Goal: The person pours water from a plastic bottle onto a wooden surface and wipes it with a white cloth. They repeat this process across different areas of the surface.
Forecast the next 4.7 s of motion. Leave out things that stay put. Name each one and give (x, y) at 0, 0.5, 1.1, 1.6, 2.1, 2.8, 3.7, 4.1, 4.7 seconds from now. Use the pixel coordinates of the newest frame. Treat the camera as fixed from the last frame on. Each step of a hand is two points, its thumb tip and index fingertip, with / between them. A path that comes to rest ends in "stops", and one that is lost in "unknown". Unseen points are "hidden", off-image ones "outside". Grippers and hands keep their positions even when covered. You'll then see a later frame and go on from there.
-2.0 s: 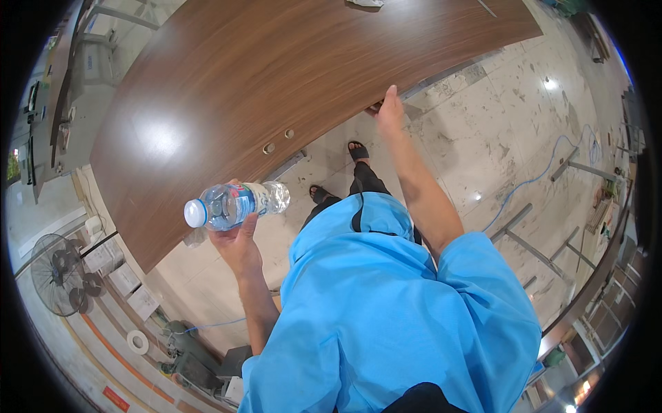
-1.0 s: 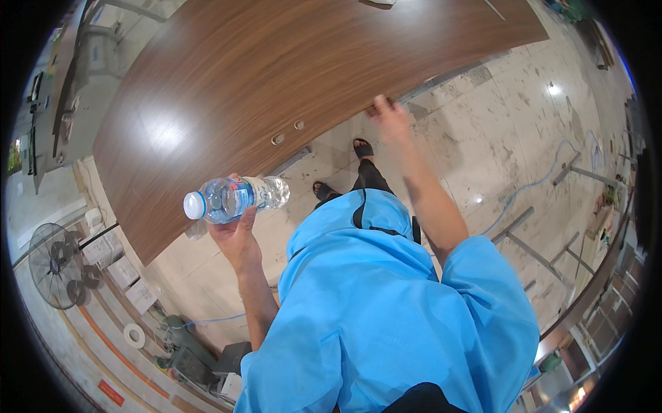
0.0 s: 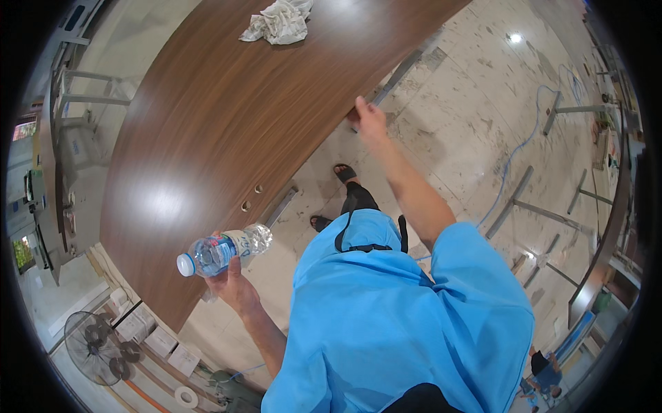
clear plastic water bottle: (223, 250) (228, 238) (241, 285) (260, 300) (260, 322) (275, 317) (241, 264) (231, 251) (228, 244)
white cloth: (279, 23) (279, 23) (232, 124) (258, 153) (255, 249) (237, 226) (206, 234) (209, 231) (213, 188)
left hand: (236, 255)/(201, 243) (244, 240)/(207, 232) (249, 277)/(229, 284) (267, 294)/(251, 299) (262, 315)/(253, 324) (273, 305)/(267, 321) (248, 251)/(222, 263) (239, 245)/(216, 250) (221, 231)/(218, 234)
right hand: (358, 97)/(351, 101) (326, 131)/(324, 139) (282, 130)/(266, 114) (305, 135)/(295, 128) (257, 197)/(246, 201) (236, 180)/(224, 191) (205, 196)/(206, 205) (209, 199)/(211, 206) (203, 168)/(206, 177)

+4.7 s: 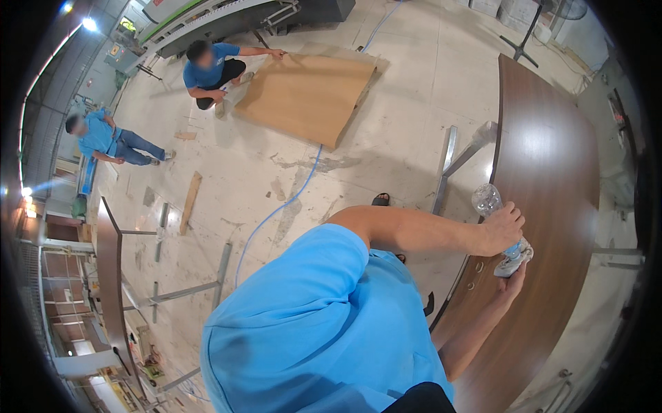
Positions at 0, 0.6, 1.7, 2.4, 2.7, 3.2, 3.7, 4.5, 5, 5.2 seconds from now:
clear plastic water bottle: (499, 222) (499, 216) (467, 185) (408, 103) (392, 90) (423, 73) (417, 83) (432, 71) (461, 84) (454, 92)
white cloth: (515, 259) (515, 259) (485, 235) (490, 222) (492, 208) (501, 164) (507, 101) (508, 115) (510, 147) (506, 132)
left hand: (507, 236)/(509, 230) (506, 238)/(511, 230) (472, 206)/(471, 169) (418, 115)/(405, 92) (401, 100)/(389, 82) (432, 82)/(419, 64) (426, 92)/(413, 78) (444, 79)/(428, 67) (467, 92)/(459, 79) (460, 101)/(454, 88)
right hand: (524, 258)/(520, 248) (524, 252)/(519, 241) (484, 251)/(488, 237) (489, 222)/(490, 214) (494, 207)/(493, 203) (501, 175)/(505, 167) (501, 113)/(500, 107) (496, 131)/(495, 123) (507, 164)/(512, 155) (506, 153)/(508, 145)

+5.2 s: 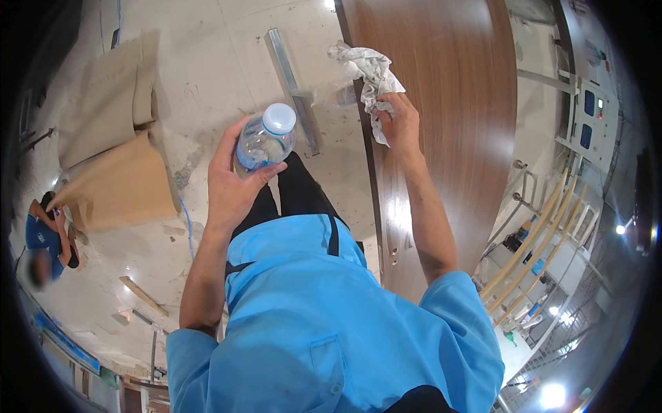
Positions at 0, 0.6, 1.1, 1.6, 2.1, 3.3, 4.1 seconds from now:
clear plastic water bottle: (264, 142) (254, 192) (277, 233) (275, 238) (320, 185) (323, 169) (302, 218)
white cloth: (371, 80) (363, 72) (362, 88) (362, 88) (436, 115) (360, 101) (361, 96)
left hand: (286, 167)/(256, 120) (279, 210)/(237, 178) (306, 242)/(257, 215) (304, 248)/(257, 222) (330, 202)/(305, 173) (337, 188)/(312, 157) (327, 233)/(287, 196)
right hand: (382, 118)/(383, 107) (379, 96)/(372, 89) (378, 98)/(369, 91) (379, 100)/(370, 92) (432, 122)/(438, 115) (375, 108)/(364, 104) (374, 96)/(369, 89)

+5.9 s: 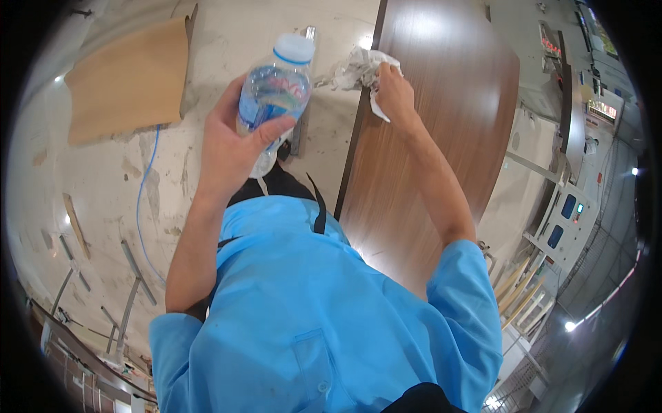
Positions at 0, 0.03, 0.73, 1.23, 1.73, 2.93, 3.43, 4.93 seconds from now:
clear plastic water bottle: (274, 100) (274, 103) (255, 95) (264, 95) (252, 97) (246, 104) (239, 112) (279, 100)
white cloth: (372, 72) (371, 74) (371, 70) (370, 71) (366, 75) (363, 66) (366, 77) (385, 50)
left hand: (293, 126)/(268, 82) (292, 126)/(268, 82) (279, 118)/(252, 75) (285, 118)/(259, 75) (276, 116)/(250, 77) (266, 124)/(244, 86) (263, 131)/(240, 89) (293, 131)/(270, 87)
right hand: (382, 87)/(382, 79) (381, 87)/(382, 79) (381, 81)/(380, 72) (380, 82)/(379, 75) (378, 82)/(378, 74) (378, 79)/(378, 70) (379, 80)/(379, 73) (380, 70)/(388, 65)

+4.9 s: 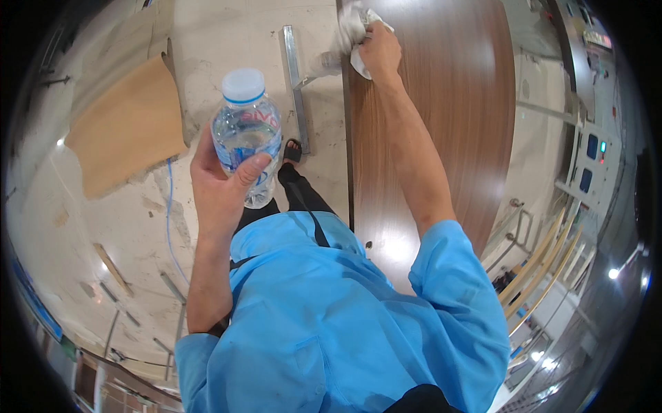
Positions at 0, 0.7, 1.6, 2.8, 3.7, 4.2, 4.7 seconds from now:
clear plastic water bottle: (247, 134) (312, 114) (339, 137) (282, 131) (272, 127) (247, 153) (223, 157)
white cloth: (361, 35) (456, 108) (451, 114) (349, 57) (351, 52) (351, 62) (355, 68)
left hand: (267, 164)/(237, 122) (328, 128)/(306, 110) (350, 111)/(347, 125) (291, 128)/(283, 116) (278, 125)/(275, 114) (253, 149)/(250, 134) (223, 161)/(228, 143)
right hand: (362, 58)/(368, 50) (442, 114)/(449, 116) (438, 124)/(445, 125) (368, 71)/(362, 63) (371, 73)/(362, 64) (370, 73)/(362, 62) (362, 83)/(370, 69)

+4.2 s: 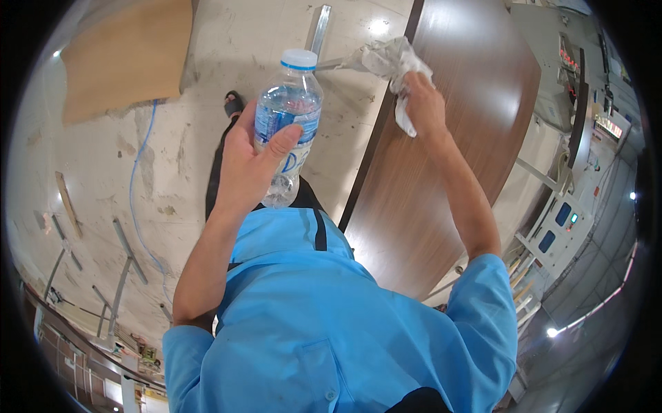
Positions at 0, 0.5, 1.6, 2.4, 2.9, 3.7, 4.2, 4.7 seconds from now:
clear plastic water bottle: (287, 122) (249, 116) (180, 105) (236, 94) (270, 98) (284, 105) (299, 121) (278, 157)
white cloth: (398, 68) (398, 75) (424, 62) (410, 96) (459, 95) (431, 103) (432, 95) (472, 156)
left hand: (302, 121)/(292, 101) (253, 121)/(257, 101) (178, 116)/(189, 92) (239, 95)/(241, 78) (279, 105)/(270, 82) (295, 114)/(280, 91) (307, 135)/(290, 107) (288, 174)/(269, 136)
right hand: (412, 86)/(408, 73) (400, 92)/(412, 82) (443, 62)/(459, 64) (407, 111)/(413, 100) (436, 99)/(447, 93) (409, 101)/(409, 92) (411, 102)/(410, 88) (466, 133)/(472, 136)

